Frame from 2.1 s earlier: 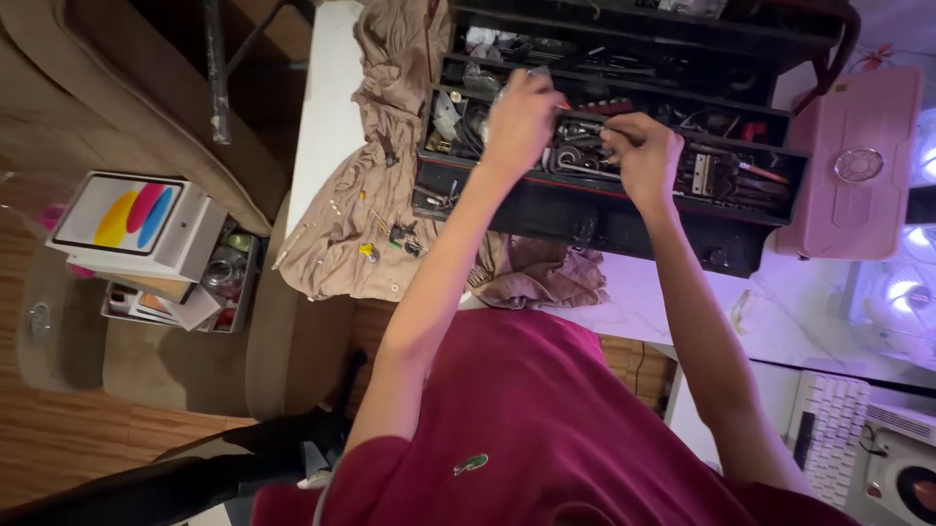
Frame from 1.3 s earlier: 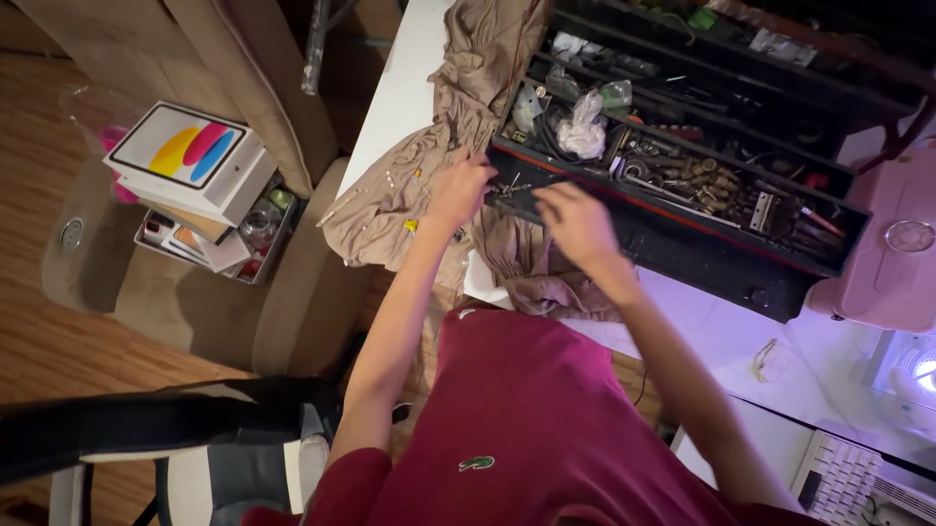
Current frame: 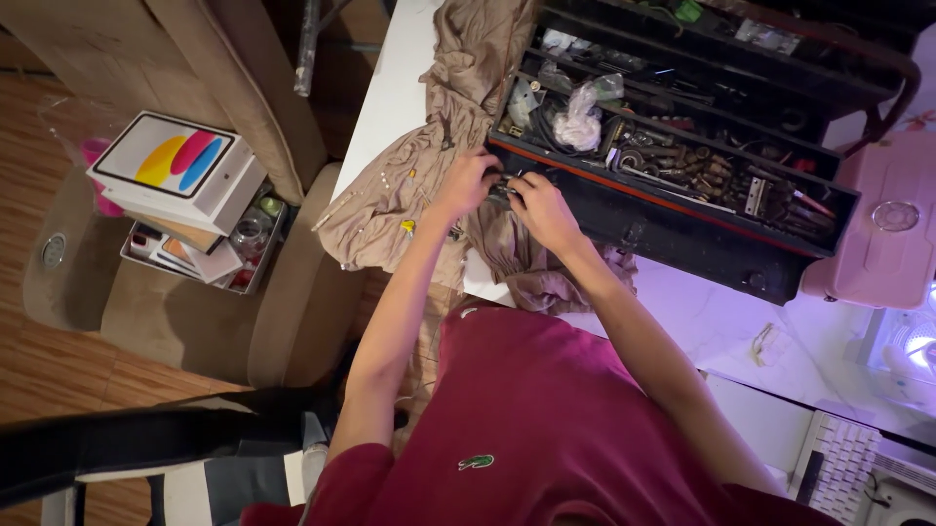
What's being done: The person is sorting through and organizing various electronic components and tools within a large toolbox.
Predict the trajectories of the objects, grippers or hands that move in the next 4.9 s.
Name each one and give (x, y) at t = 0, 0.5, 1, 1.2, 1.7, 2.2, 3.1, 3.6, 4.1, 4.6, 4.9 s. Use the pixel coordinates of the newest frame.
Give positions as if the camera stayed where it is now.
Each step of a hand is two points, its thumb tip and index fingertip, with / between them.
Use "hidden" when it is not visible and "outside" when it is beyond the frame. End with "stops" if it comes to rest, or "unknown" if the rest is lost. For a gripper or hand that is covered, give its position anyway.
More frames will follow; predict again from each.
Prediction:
small metal socket bit: (506, 183) (685, 136) (682, 130) hidden hidden hidden hidden hidden hidden hidden hidden
short metal tool bit: hidden (511, 169) (562, 142) (644, 124) (668, 134) (681, 140) hidden hidden hidden hidden hidden
small dark metal socket: hidden hidden hidden hidden hidden hidden hidden hidden hidden (575, 164) (633, 150)
left hand: (493, 178)/(497, 168) (497, 184)/(502, 165) (555, 151)/(551, 138) (632, 134)/(631, 121) (652, 139)/(659, 127) (628, 127)/(634, 117) (509, 180)/(508, 168) (537, 183)/(549, 169) (536, 182)/(545, 165) (585, 167)/(576, 165) (634, 139)/(634, 143)
right hand: (511, 199)/(510, 186) (679, 141)/(686, 131) (669, 140)/(676, 118) (658, 137)/(658, 122) (675, 142)/(677, 134) (668, 136)/(679, 129) (547, 207)/(542, 178) (578, 216)/(577, 200) (658, 132)/(660, 119) (636, 164)/(642, 146) (635, 162)/(635, 150)

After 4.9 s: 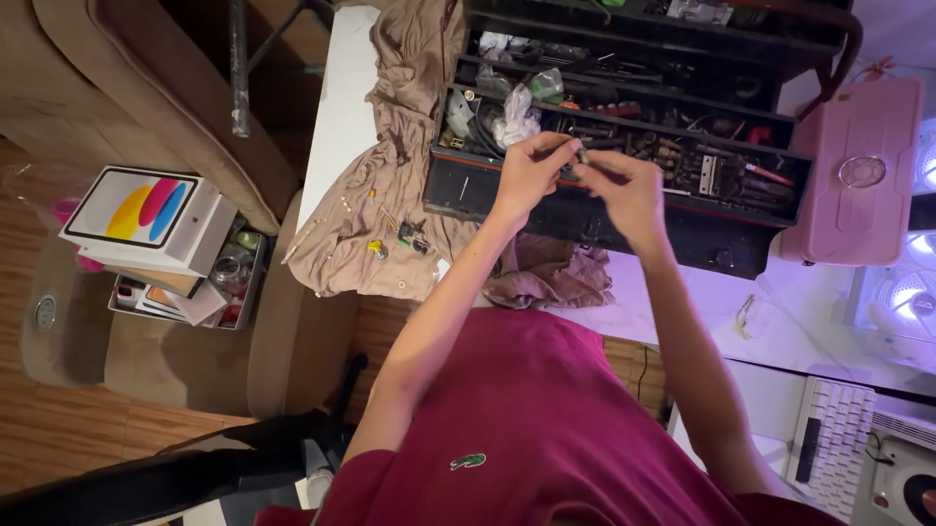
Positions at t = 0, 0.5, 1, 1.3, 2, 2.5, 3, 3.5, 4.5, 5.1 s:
small brown rag: (556, 275) (556, 275) (556, 275) (556, 275) (556, 275) (555, 255) (567, 230) (565, 241) (637, 222) (640, 232)
small dark metal socket: (576, 156) (619, 150) hidden hidden hidden hidden hidden hidden hidden hidden
left hand: (575, 146)/(578, 149) (534, 214)/(531, 209) (460, 190)/(459, 180) (430, 203)/(424, 182) (390, 248)/(391, 222) (530, 288)/(532, 234) (546, 262)/(548, 244) (562, 267)/(565, 247) (658, 209)/(675, 207) (651, 211)/(642, 202)
right hand: (579, 169)/(578, 157) (611, 160)/(613, 140) (491, 222)/(484, 211) (469, 231)/(465, 221) (451, 262)/(451, 242) (559, 261)/(554, 244) (575, 246)/(568, 238) (575, 264)/(569, 244) (662, 244)/(693, 203) (678, 222)/(692, 223)

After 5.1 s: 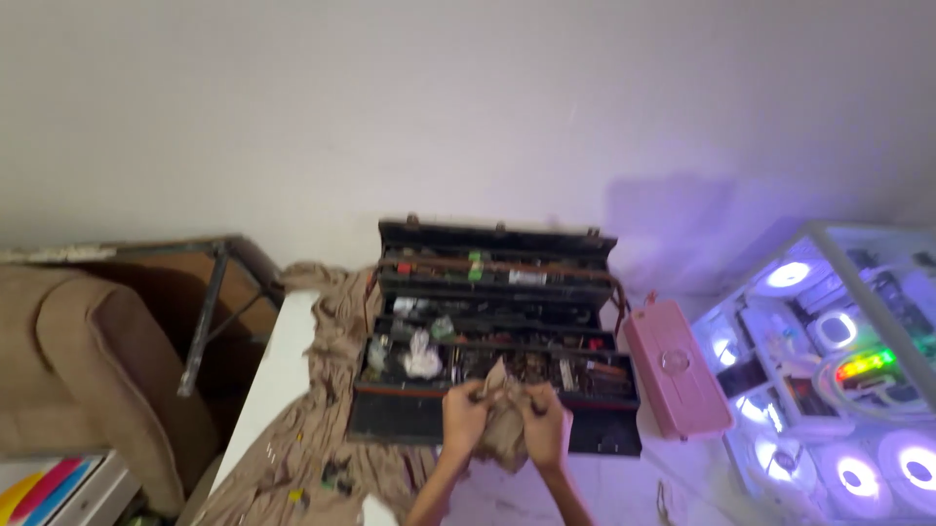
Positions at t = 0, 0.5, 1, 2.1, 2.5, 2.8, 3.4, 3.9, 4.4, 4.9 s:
small brown rag: (503, 416) (507, 383) (505, 389) (502, 419) (459, 466) (421, 516) (425, 524) stops
crumpled white plastic bag: (421, 357) (421, 357) (421, 357) (421, 357) (421, 357) (421, 357) (408, 375) (423, 363) (424, 347) (405, 322)
left hand: (498, 391)/(492, 387) (503, 374)/(506, 369) (501, 390)/(500, 386) (483, 408)/(485, 396) (433, 438)/(433, 426) (375, 412)/(375, 402) (358, 410)/(358, 403) (369, 389)/(365, 378) (397, 396)/(382, 343) (363, 417)/(355, 376)

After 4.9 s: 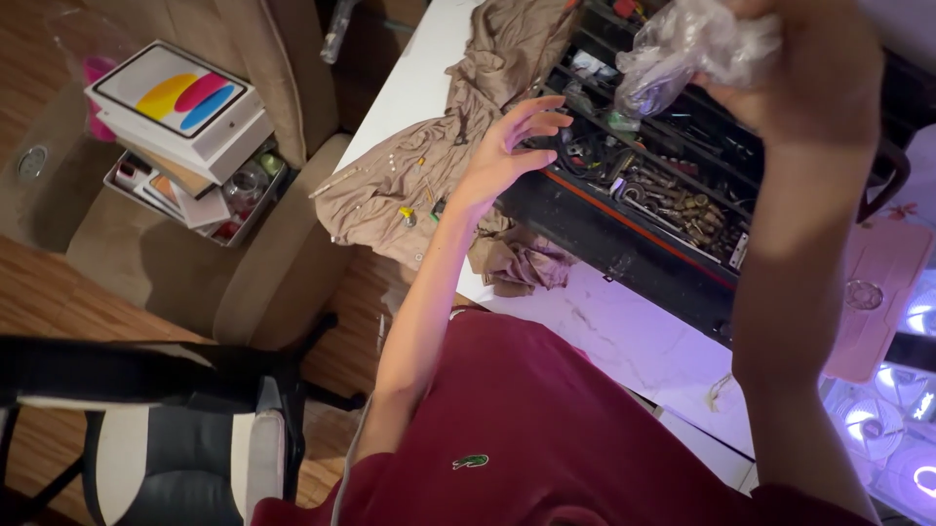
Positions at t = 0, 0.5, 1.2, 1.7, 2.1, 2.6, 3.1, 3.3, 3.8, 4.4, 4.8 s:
crumpled white plastic bag: (695, 51) (485, 83) (422, 159) (436, 149) stops
coiled black power cable: (585, 150) (585, 150) (585, 150) (585, 150) (585, 150) (586, 121) (628, 104) (638, 99) (598, 54) (411, 126) (416, 187)
left hand: (551, 161)/(562, 103) (414, 197)/(413, 167) (387, 192)/(391, 180) (424, 151)/(428, 140) (508, 123)/(517, 111) (556, 125)/(578, 87) (618, 112)/(631, 92) (631, 90)/(640, 69) (591, 30)/(592, 7) (391, 121)/(386, 117) (400, 184)/(402, 186)
right hand: (755, 1)/outside (507, 51)/(503, 36) (427, 162)/(429, 152) (482, 125)/(479, 109) (563, 143)/(577, 139) (603, 144)/(606, 131) (644, 137)/(645, 124) (655, 125)/(654, 106) (603, 114)/(614, 76) (458, 143)/(461, 139) (444, 190)/(445, 191)

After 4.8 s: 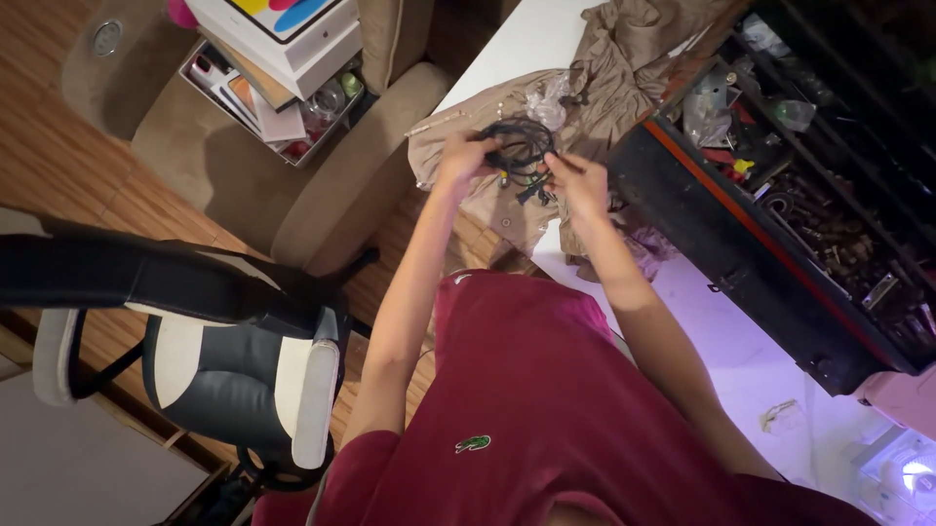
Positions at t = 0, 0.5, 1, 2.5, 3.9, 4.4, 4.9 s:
coiled black power cable: (516, 148) (583, 146) (589, 128) stops
small yellow connector: (502, 177) (502, 177) hidden (483, 135) hidden hidden (479, 124)
small green component: hidden hidden (534, 200) (534, 200) (521, 208) (532, 166) (539, 147)
left hand: (498, 139)/(497, 141) (579, 136)/(576, 132) (518, 138)/(520, 132) (476, 135)/(472, 128) (489, 133)/(485, 127) (480, 130)/(479, 118) (558, 117)/(562, 105)
right hand: (548, 158)/(545, 158) (602, 182)/(605, 172) (599, 213)/(593, 195) (519, 139)/(517, 124) (518, 213)/(519, 196) (515, 171)/(515, 165) (565, 202)/(562, 187)

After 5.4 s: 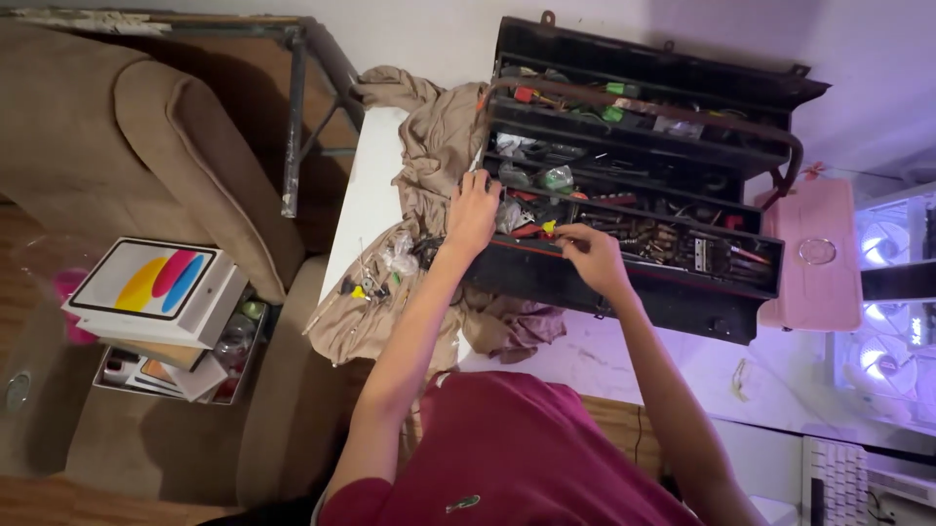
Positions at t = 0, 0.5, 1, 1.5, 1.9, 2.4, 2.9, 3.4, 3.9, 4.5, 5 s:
clear plastic packet of parts: (510, 215) (515, 209) (520, 190) (537, 196) (452, 214) (408, 206) (432, 218) stops
left hand: (486, 214)/(495, 191) (498, 215)/(502, 207) (522, 196)/(503, 148) (516, 217)/(513, 206) (425, 235)/(421, 230) (396, 219)/(396, 212) (427, 240)/(428, 227) (460, 203)/(463, 190) (483, 198)/(484, 187) (488, 218)/(492, 206) (483, 220)/(490, 212)
right hand: (562, 247)/(557, 233) (513, 224)/(519, 191) (536, 209)/(537, 198) (562, 194)/(551, 189) (483, 205)/(477, 199) (492, 201)/(487, 193) (567, 207)/(565, 199) (527, 219)/(527, 206) (534, 212)/(539, 198) (532, 235)/(527, 221) (532, 241)/(524, 222)

